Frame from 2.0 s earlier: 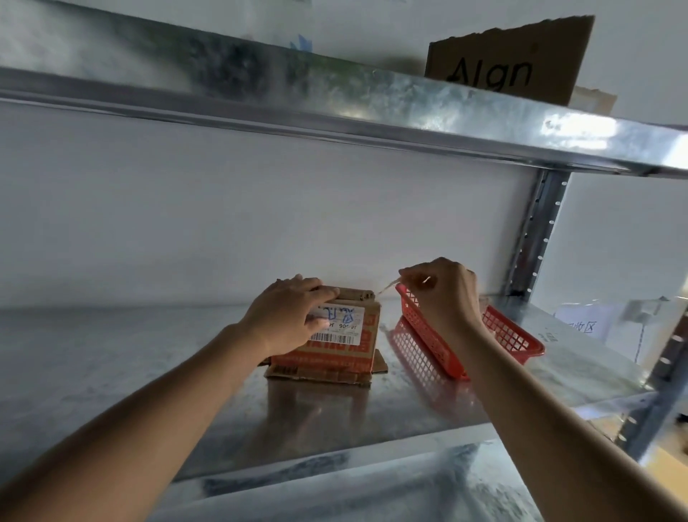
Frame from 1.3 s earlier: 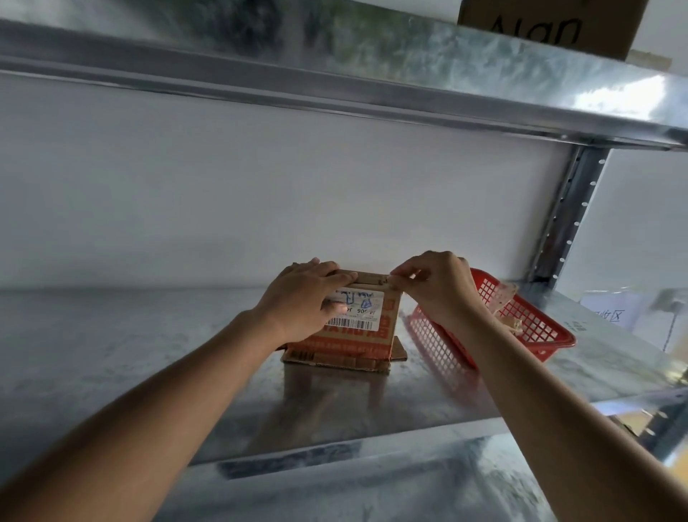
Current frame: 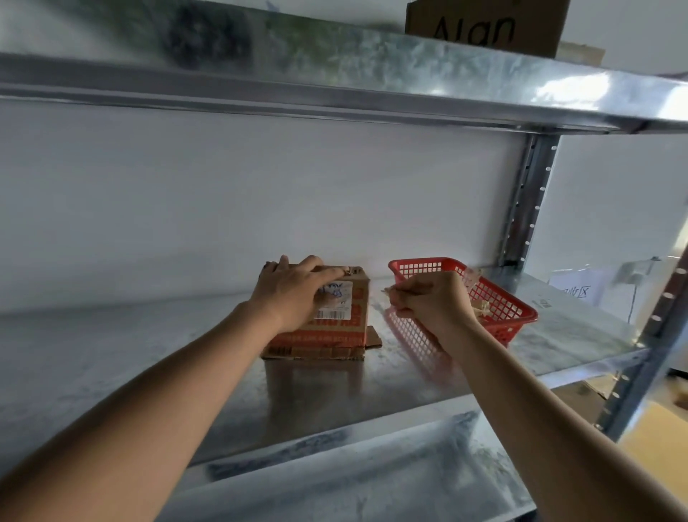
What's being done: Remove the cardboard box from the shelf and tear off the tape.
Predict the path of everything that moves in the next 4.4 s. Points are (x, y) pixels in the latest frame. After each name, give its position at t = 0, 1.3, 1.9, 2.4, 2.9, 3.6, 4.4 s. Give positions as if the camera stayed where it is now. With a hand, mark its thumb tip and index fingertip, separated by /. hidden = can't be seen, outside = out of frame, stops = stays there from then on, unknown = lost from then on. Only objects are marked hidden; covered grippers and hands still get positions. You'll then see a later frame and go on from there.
cardboard box with red print and white label: (318, 313) (380, 309) (389, 308) (374, 311) (370, 317) (351, 325) (356, 320)
left hand: (335, 297)/(341, 269) (398, 292)/(400, 266) (399, 292)/(400, 265) (323, 286)/(319, 289) (322, 307)/(315, 323) (304, 339)/(266, 301) (289, 311)/(307, 308)
right hand: (391, 296)/(394, 289) (441, 288)/(439, 289) (427, 269)/(425, 280) (404, 280)/(409, 274) (418, 283)/(416, 291) (403, 306)/(398, 296) (392, 319)/(401, 306)

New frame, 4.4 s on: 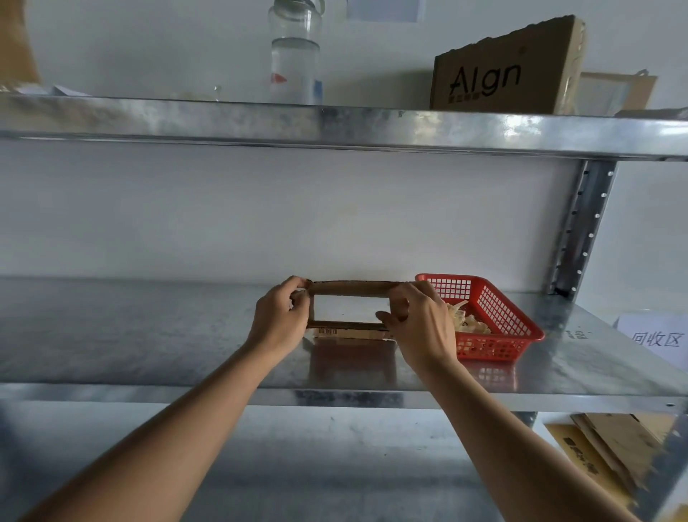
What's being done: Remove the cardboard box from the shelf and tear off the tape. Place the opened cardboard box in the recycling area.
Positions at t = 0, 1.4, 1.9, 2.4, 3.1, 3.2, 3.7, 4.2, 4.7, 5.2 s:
cardboard box with red print and white label: (350, 308) (345, 295) (369, 342) (448, 438) outside outside outside outside outside (669, 440)
left hand: (300, 293)/(314, 293) (319, 283)/(297, 272) (345, 311)/(318, 284) (426, 387)/(406, 345) outside outside outside outside outside (664, 426)/(641, 407)
right hand: (381, 313)/(390, 303) (399, 296)/(417, 257) (409, 345)/(432, 303) (507, 442)/(531, 399) outside outside outside outside outside outside/(687, 414)

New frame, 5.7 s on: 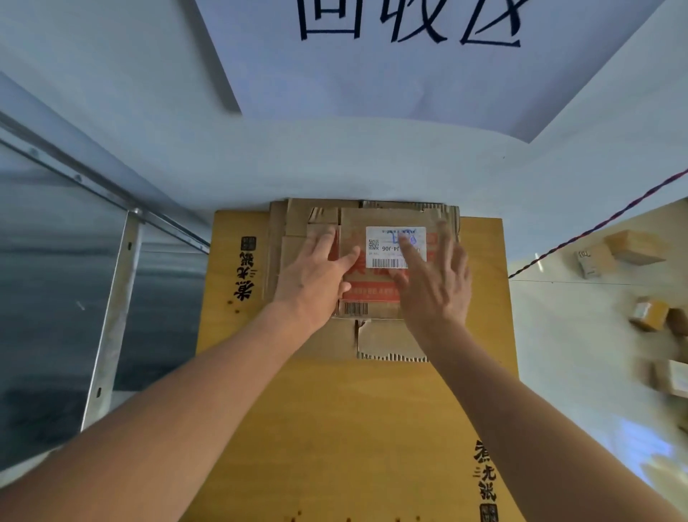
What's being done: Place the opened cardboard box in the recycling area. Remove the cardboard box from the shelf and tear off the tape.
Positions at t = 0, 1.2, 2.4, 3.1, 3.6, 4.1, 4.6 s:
right hand: (393, 275)/(402, 235) (384, 277)/(384, 236) unknown

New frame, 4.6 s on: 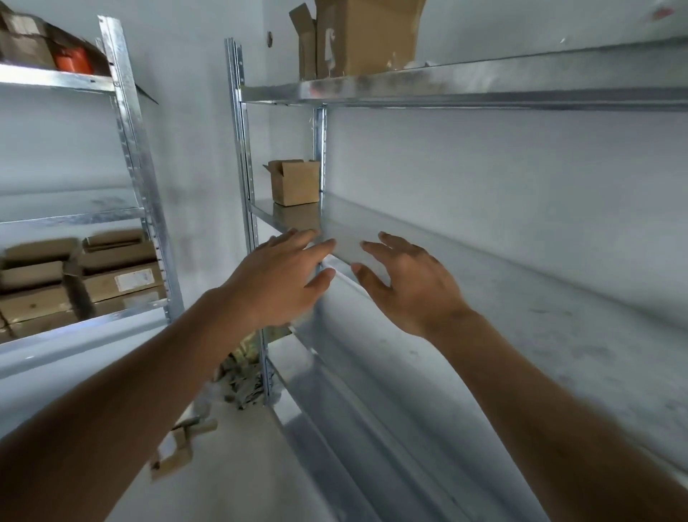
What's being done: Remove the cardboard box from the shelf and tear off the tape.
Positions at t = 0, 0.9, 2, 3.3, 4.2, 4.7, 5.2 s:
small plain brown cardboard box: (295, 182) (295, 182) (295, 179) (314, 181) (337, 195) (367, 225) (403, 245)
left hand: (330, 268)/(332, 238) (274, 191)/(276, 182) (279, 189)/(283, 177) (296, 158)/(302, 165) (309, 171)/(330, 169) (352, 192)/(376, 194) (400, 215)/(416, 214)
right hand: (358, 264)/(363, 242) (280, 185)/(288, 184) (280, 183)/(290, 174) (314, 169)/(321, 176) (327, 202)/(341, 196) (362, 225)/(378, 232) (412, 239)/(413, 223)

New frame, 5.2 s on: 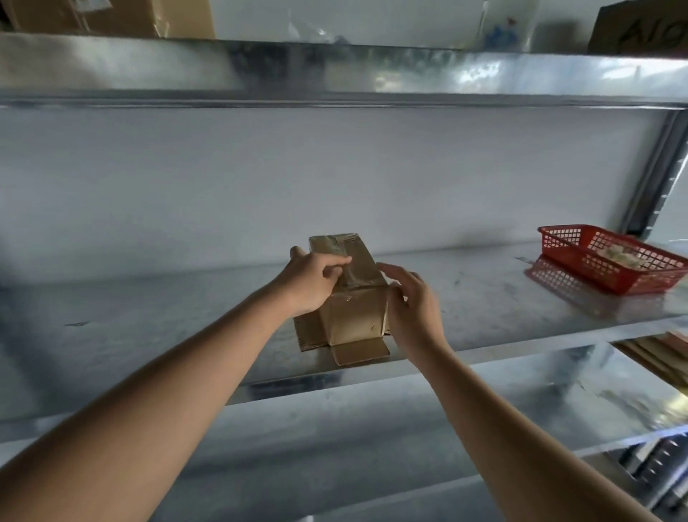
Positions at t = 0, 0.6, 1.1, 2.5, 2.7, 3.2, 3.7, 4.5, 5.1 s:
small plain brown cardboard box: (346, 298) (356, 297) (369, 294) (401, 290) (412, 291) (448, 288) (442, 287) (441, 284) (452, 285)
left hand: (336, 264)/(348, 253) (349, 266)/(379, 266) (388, 299)/(395, 260) (416, 277)/(423, 256) (414, 276)/(437, 255) (450, 305)/(454, 261) (444, 301)/(448, 258) (473, 294)/(454, 256) (490, 295)/(461, 265)
right hand: (394, 287)/(375, 267) (381, 303)/(379, 272) (415, 276)/(409, 277) (435, 281)/(432, 269) (455, 270)/(443, 271) (467, 287)/(463, 277) (469, 273)/(463, 279) (480, 283)/(462, 275) (505, 276)/(491, 276)

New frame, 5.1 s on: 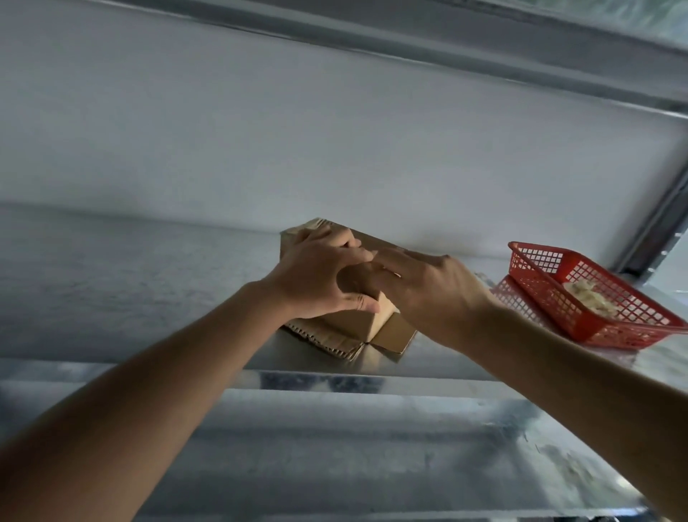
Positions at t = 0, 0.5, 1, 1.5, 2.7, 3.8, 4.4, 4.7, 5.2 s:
small plain brown cardboard box: (344, 285) (337, 289) (338, 292) (340, 291) (342, 286) (352, 283) (355, 274) (356, 272) (369, 276)
strip of packing tape: hidden hidden hidden hidden (383, 259) (399, 262) (403, 258) (406, 255) (409, 252)
left hand: (379, 308)/(371, 263) (347, 304)/(367, 253) (351, 298)/(365, 249) (350, 298)/(374, 243) (359, 277)/(372, 245) (392, 285)/(396, 258) (367, 265)/(380, 248) (389, 269)/(378, 259) (384, 274)/(409, 256)
right hand: (406, 287)/(386, 283) (379, 267)/(375, 289) (373, 282)/(342, 268) (379, 265)/(378, 264) (405, 260)/(399, 264) (407, 272)/(402, 262) (465, 263)/(436, 256) (474, 235)/(477, 231) (421, 253)/(410, 245)

